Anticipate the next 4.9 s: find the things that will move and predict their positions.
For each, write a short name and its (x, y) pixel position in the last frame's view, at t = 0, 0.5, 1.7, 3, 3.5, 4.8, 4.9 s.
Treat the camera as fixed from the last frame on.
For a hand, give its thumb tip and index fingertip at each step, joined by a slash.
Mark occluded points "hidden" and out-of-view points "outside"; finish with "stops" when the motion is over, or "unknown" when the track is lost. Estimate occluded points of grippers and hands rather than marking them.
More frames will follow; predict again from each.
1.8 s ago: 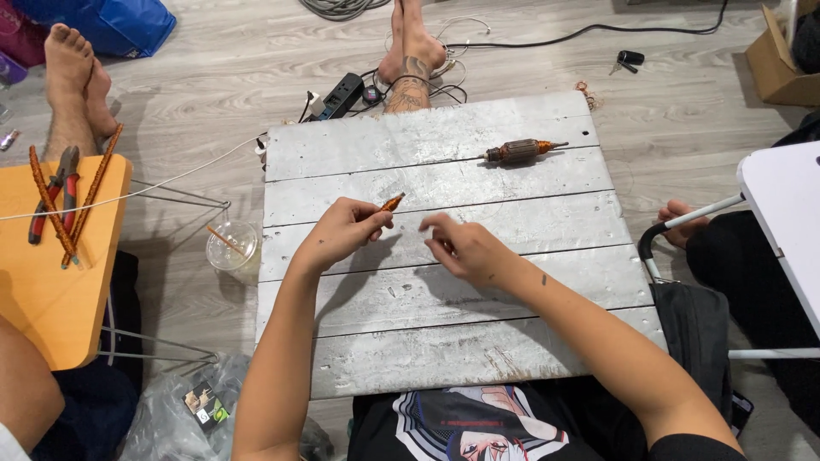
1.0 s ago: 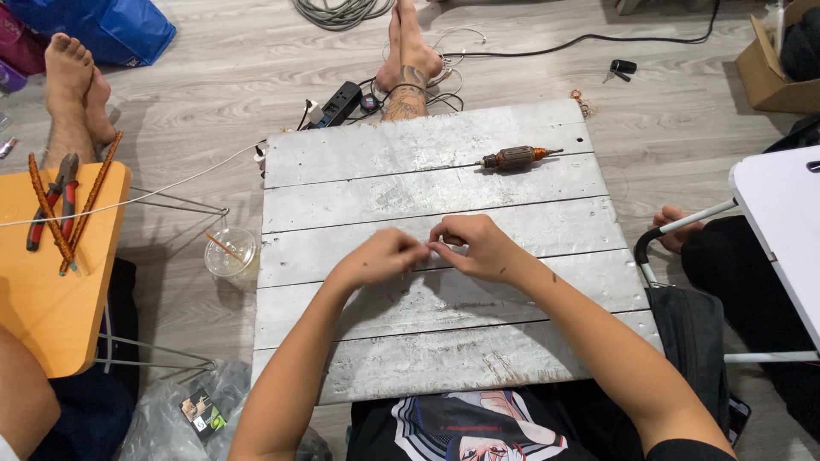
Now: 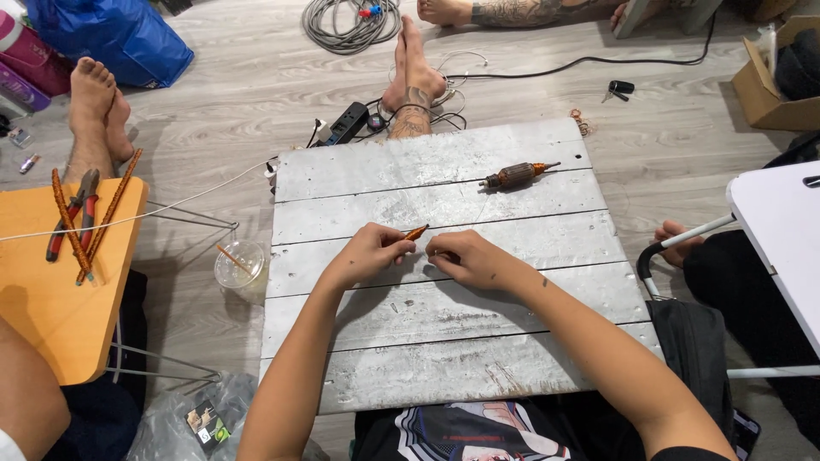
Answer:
thin metal shaft with copper winding: (409, 237) (425, 255) (429, 243) (407, 214) (376, 194) (334, 184) (332, 182)
motor armature with thick dark core: (515, 175) (515, 175) (515, 175) (515, 198) (498, 214) (501, 224) (499, 227)
left hand: (411, 246)/(412, 258) (431, 262)/(428, 278) (432, 249)/(429, 261) (416, 212)/(410, 236) (382, 194)/(382, 218) (330, 180)/(344, 198) (325, 178)/(340, 197)
right hand: (437, 260)/(432, 261) (437, 256)/(440, 254) (439, 251)/(444, 247) (510, 213)/(504, 187) (501, 224)/(492, 202) (497, 214)/(488, 226) (489, 244)/(487, 246)

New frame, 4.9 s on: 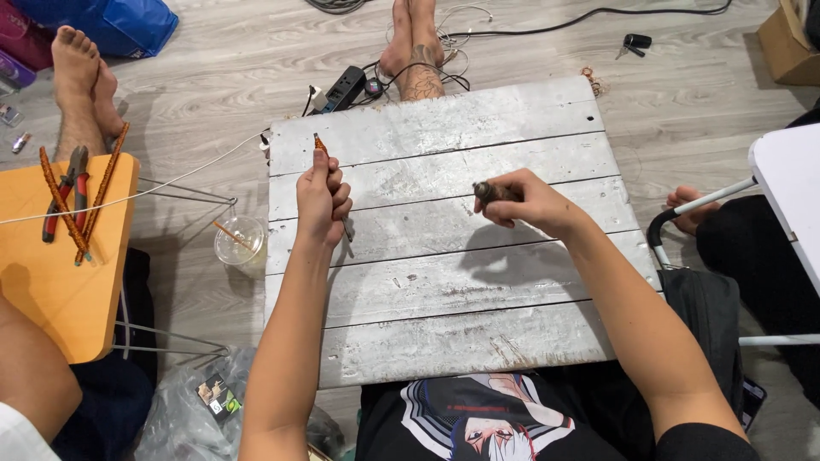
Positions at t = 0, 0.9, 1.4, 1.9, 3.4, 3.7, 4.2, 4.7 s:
thin metal shaft with copper winding: (320, 152) (417, 224) (278, 162) (258, 157) (359, 170) (392, 191) (436, 236) (430, 227)
motor armature with thick dark core: (497, 193) (507, 163) (570, 210) (528, 157) (502, 141) stops
left hand: (313, 148)/(331, 168) (441, 229)/(432, 225) (265, 155)/(287, 165) (243, 155)/(269, 167) (360, 165)/(369, 193) (406, 194)/(404, 213) (439, 242)/(432, 260) (433, 235)/(427, 244)
right hand: (488, 213)/(487, 216) (493, 176)/(520, 166) (601, 221)/(553, 239) (521, 173)/(528, 144) (517, 139)/(514, 99) (470, 196)/(475, 166) (449, 238)/(452, 243) (446, 240)/(441, 233)

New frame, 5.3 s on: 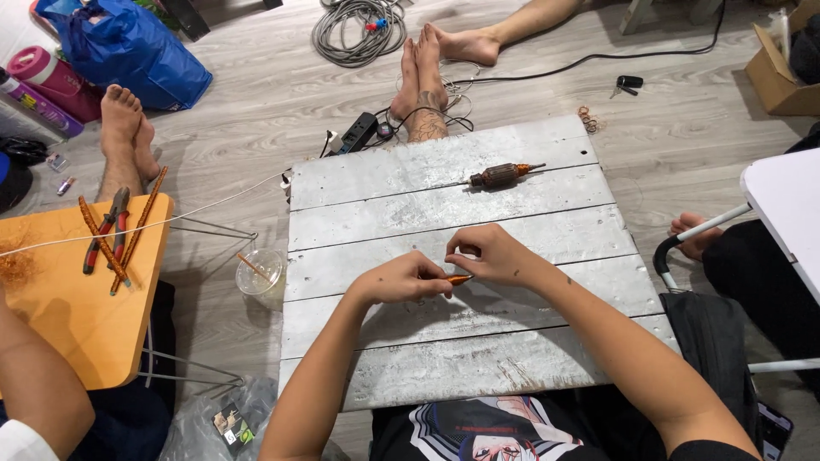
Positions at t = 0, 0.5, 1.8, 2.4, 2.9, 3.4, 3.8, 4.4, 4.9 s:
thin metal shaft with copper winding: (450, 280) (426, 246) (418, 238) (429, 248) (446, 286) (426, 252) (436, 262) (428, 237) (417, 224)
left hand: (450, 289)/(448, 300) (426, 251)/(426, 265) (416, 244)/(420, 259) (428, 257)/(430, 269) (440, 289)/(444, 299) (420, 259)/(424, 270) (436, 268)/(438, 279) (430, 239)/(427, 258) (418, 221)/(429, 227)
right hand: (451, 257)/(454, 254) (447, 261)/(447, 263) (441, 264)/(439, 263) (443, 261)/(442, 259) (443, 256)/(442, 255) (436, 261)/(436, 263) (443, 261)/(443, 259) (445, 245)/(440, 250) (446, 249)/(435, 228)

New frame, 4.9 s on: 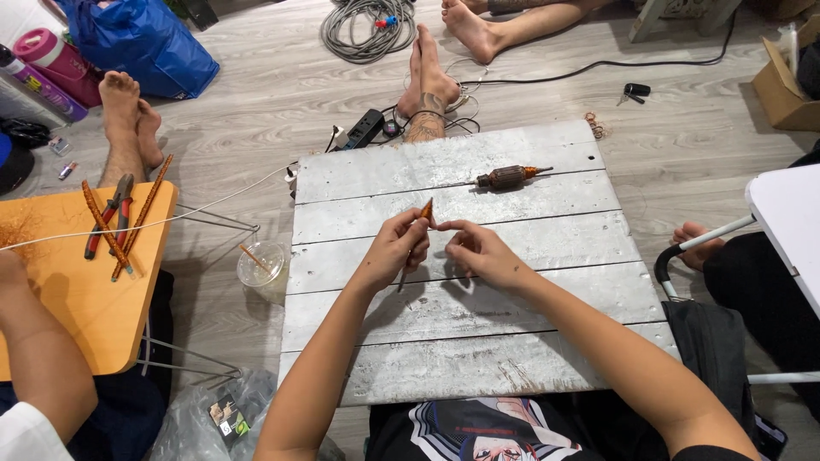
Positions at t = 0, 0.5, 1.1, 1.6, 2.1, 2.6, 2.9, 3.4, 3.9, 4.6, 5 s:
right hand: (451, 248)/(440, 226) (444, 251)/(424, 240) (442, 253)/(431, 264) (441, 254)/(435, 252) (444, 254)/(429, 261) (441, 259)/(435, 258) (435, 259)/(429, 258) (442, 264)/(430, 259) (442, 258)/(424, 257) (441, 263)/(433, 262) (448, 255)/(441, 250)

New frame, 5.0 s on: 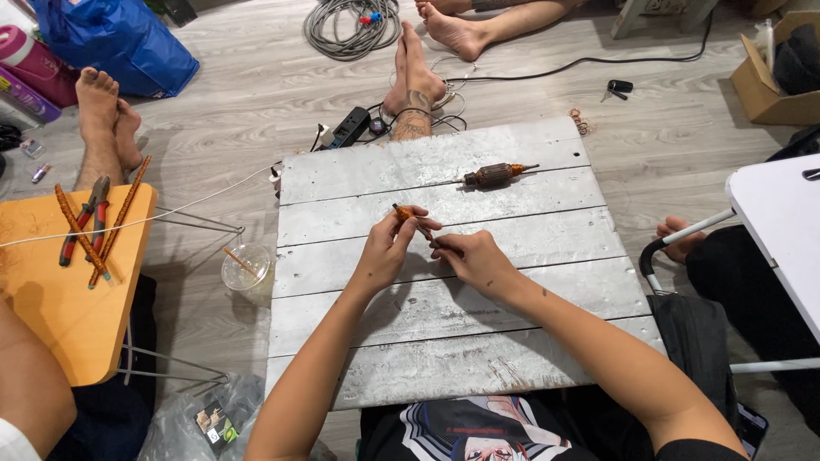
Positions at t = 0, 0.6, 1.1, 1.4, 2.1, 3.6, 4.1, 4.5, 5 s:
left hand: (414, 218)/(428, 218) (410, 215)/(425, 219) (414, 219)/(428, 220) (408, 217)/(423, 219) (410, 220)/(423, 228) (406, 218)/(416, 226) (412, 223)/(420, 234) (413, 222)/(424, 229) (357, 197)/(384, 181)
right hand: (438, 254)/(431, 249) (431, 252)/(416, 253) (430, 259)/(426, 256) (431, 250)/(419, 253) (430, 260)/(425, 272) (428, 265)/(421, 276) (422, 270)/(422, 286) (425, 265)/(423, 283) (429, 256)/(425, 274)

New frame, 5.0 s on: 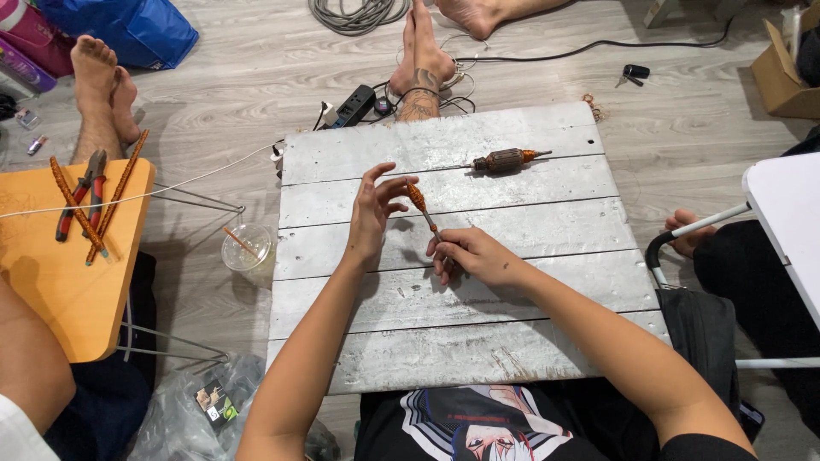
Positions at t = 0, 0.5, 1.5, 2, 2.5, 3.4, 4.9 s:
thin metal shaft with copper winding: (424, 213) (425, 218) (404, 233) stops
motor armature with thick dark core: (505, 160) (505, 160) (500, 172) (513, 169) (501, 174) (453, 208) (421, 223)
left hand: (366, 180)/(395, 164) (418, 218)/(421, 205) (406, 236)/(417, 227) (420, 234)/(421, 224) (426, 227)/(432, 197) (424, 211)/(428, 203) (392, 224)/(401, 220)
right hand: (438, 243)/(434, 261) (451, 222)/(449, 218) (475, 187)/(489, 176) (498, 184)/(516, 155) (504, 189)/(499, 158) (464, 211)/(452, 195) (441, 218)/(434, 205)

